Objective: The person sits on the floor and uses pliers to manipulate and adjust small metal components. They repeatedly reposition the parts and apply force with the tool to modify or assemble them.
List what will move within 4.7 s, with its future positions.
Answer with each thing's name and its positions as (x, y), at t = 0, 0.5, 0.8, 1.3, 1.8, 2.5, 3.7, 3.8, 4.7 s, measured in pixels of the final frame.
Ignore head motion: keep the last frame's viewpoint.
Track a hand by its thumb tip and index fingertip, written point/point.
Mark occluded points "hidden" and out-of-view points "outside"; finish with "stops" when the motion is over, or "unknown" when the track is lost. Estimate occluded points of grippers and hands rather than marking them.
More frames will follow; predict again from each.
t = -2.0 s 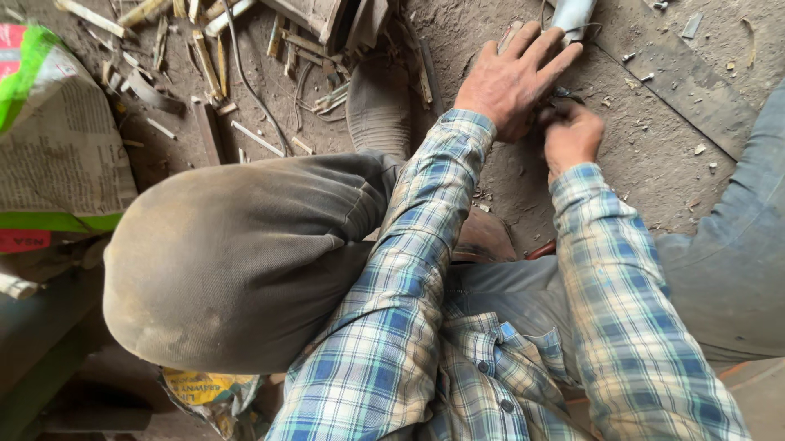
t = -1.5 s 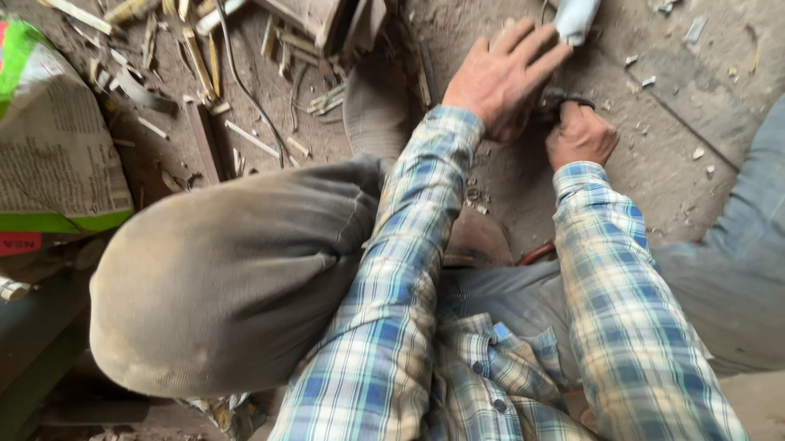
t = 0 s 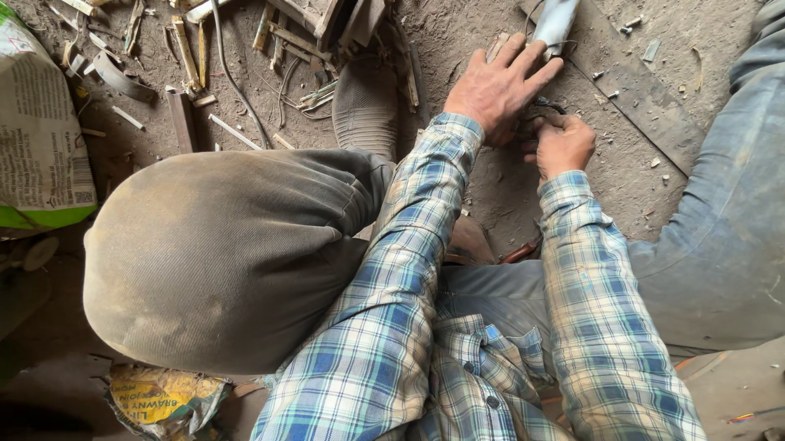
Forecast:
left hand: (511, 126)/(557, 55) (514, 133)/(559, 55) (510, 131)/(558, 56) (507, 131)/(560, 57) (509, 133)/(562, 61) (506, 126)/(561, 55) (497, 127)/(540, 42) (493, 128)/(535, 43) (494, 123)/(526, 43)
right hand: (537, 119)/(537, 117) (537, 111)/(537, 115) (538, 111)/(537, 117) (544, 106)/(547, 110) (542, 112)/(544, 111) (539, 129)/(544, 117) (565, 114)/(574, 106) (566, 111)/(571, 108) (549, 109)/(548, 118)

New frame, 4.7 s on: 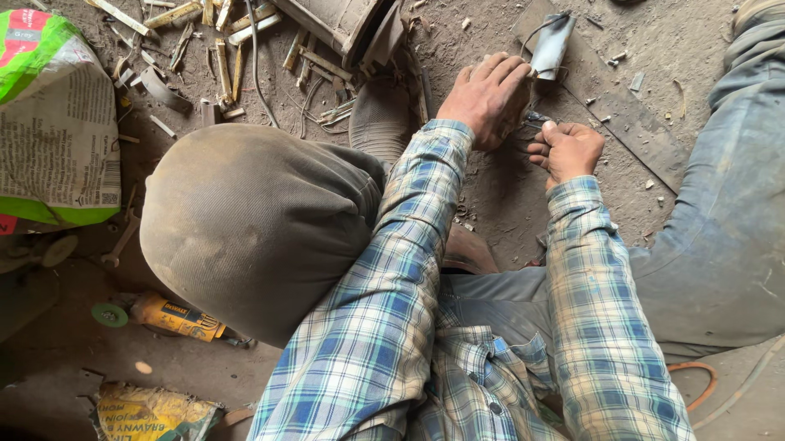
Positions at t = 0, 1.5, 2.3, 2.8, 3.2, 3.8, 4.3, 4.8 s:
small dusty metal motor part: (505, 115) (509, 108) (516, 91) (533, 78) (522, 85) (488, 109) (498, 115) (501, 114)
small metal pliers: (537, 130) (535, 130) (524, 134) (520, 133) (517, 132) (531, 126) (540, 127) (543, 128)
left hand: (496, 133)/(524, 60) (497, 121)/(536, 61) (512, 100)/(534, 43) (532, 69)/(570, 21) (511, 101)/(551, 29) (464, 136)/(505, 50) (487, 134)/(528, 49) (486, 131)/(534, 51)
right hand: (546, 122)/(546, 130) (546, 148)/(546, 147) (522, 145)/(525, 143) (479, 123)/(494, 124) (510, 139)/(519, 134) (545, 132)/(547, 121) (552, 131)/(554, 122) (554, 131)/(556, 123)

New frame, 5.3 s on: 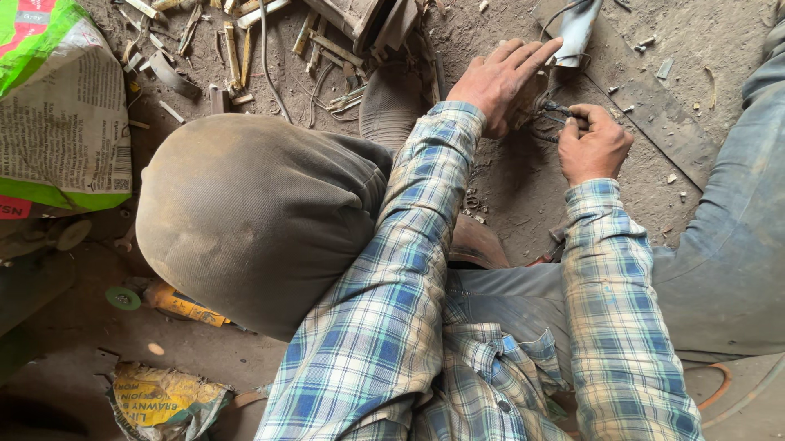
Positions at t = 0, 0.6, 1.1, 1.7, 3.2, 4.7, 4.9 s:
small dusty metal motor part: (519, 102) (521, 101) (525, 97) (524, 95) (526, 99) (525, 83) (523, 89)
small metal pliers: (562, 118) (560, 120) (559, 117) (560, 136) (564, 141) (546, 113) (546, 119)
left hand: (500, 120)/(557, 37) (502, 117)/(562, 35) (510, 111)/(570, 33) (503, 117)/(574, 33) (509, 120)/(574, 39) (504, 115)/(572, 25) (515, 112)/(574, 31)
right hand: (572, 119)/(574, 110) (566, 122)/(572, 119) (574, 127)/(572, 135) (569, 127)/(572, 129) (577, 118)/(583, 121) (569, 97)/(565, 103) (559, 105)/(552, 116)

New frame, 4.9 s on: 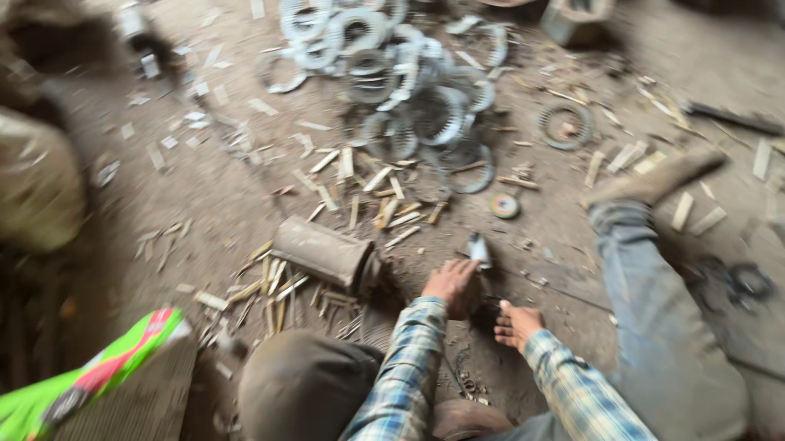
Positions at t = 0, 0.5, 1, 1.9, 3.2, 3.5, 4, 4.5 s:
right hand: (499, 300)/(501, 308) (510, 311)/(504, 310) (498, 303)/(503, 298) (508, 314)/(504, 316) (498, 303)/(505, 302) (500, 304)/(503, 295) (501, 312)/(502, 315) (501, 312)/(505, 317)

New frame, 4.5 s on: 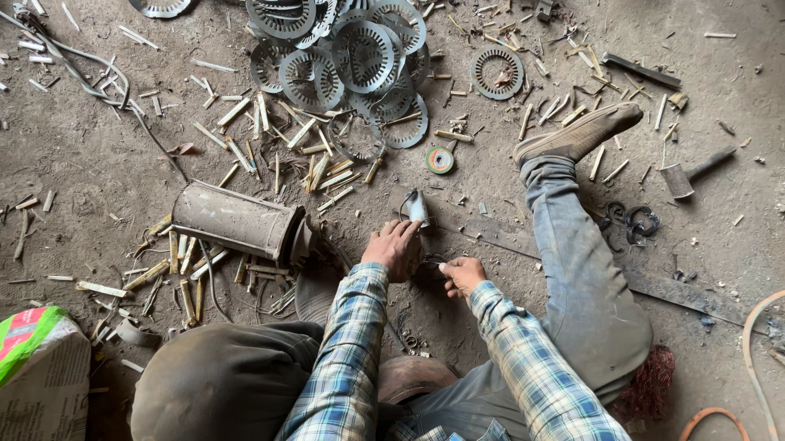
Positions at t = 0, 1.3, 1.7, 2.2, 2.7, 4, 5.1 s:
small metal pliers: (439, 268) (439, 269) (446, 269) (443, 269) (452, 303) (428, 256) (429, 257)
right hand: (438, 265)/(442, 269) (452, 272)/(451, 275) (445, 270)/(449, 265) (452, 266)/(455, 271) (455, 299)/(452, 285) (424, 251)/(427, 257) (425, 253)/(426, 256)

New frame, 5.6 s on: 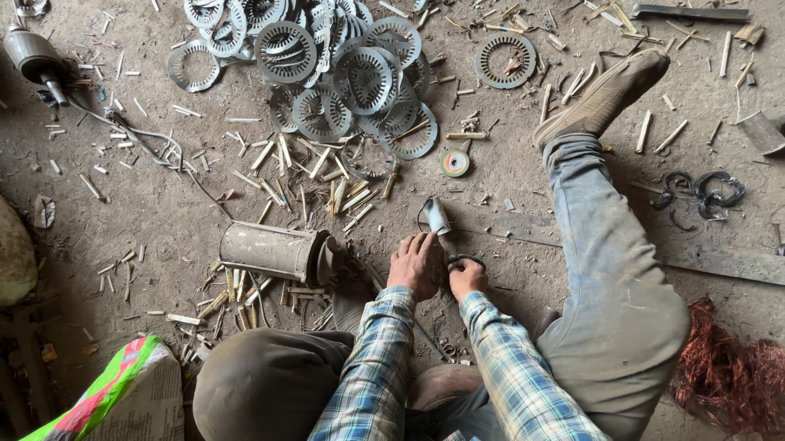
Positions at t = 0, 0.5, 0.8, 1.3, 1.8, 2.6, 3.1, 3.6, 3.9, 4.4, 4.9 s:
small metal pliers: (455, 265) (455, 265) (455, 266) (455, 266) (456, 264) (460, 275) (462, 266) (449, 272) (448, 274) (445, 277) (469, 283)
left hand: (432, 282)/(430, 230) (432, 284)/(431, 229) (430, 285)/(431, 230) (429, 284)/(432, 230) (431, 287)/(433, 231) (429, 269)/(436, 233) (432, 282)/(431, 231) (428, 291)/(420, 238) (441, 300)/(419, 245) (443, 299)/(419, 244) (446, 282)/(449, 247)
right hand: (448, 261)/(451, 264) (449, 261)/(452, 264) (449, 263)/(453, 264) (449, 263)/(452, 267) (450, 262)/(454, 267) (455, 270)/(455, 266) (462, 261)/(467, 258) (450, 274)/(463, 276) (447, 275)/(461, 289) (445, 278)/(450, 291) (470, 284)/(471, 278)

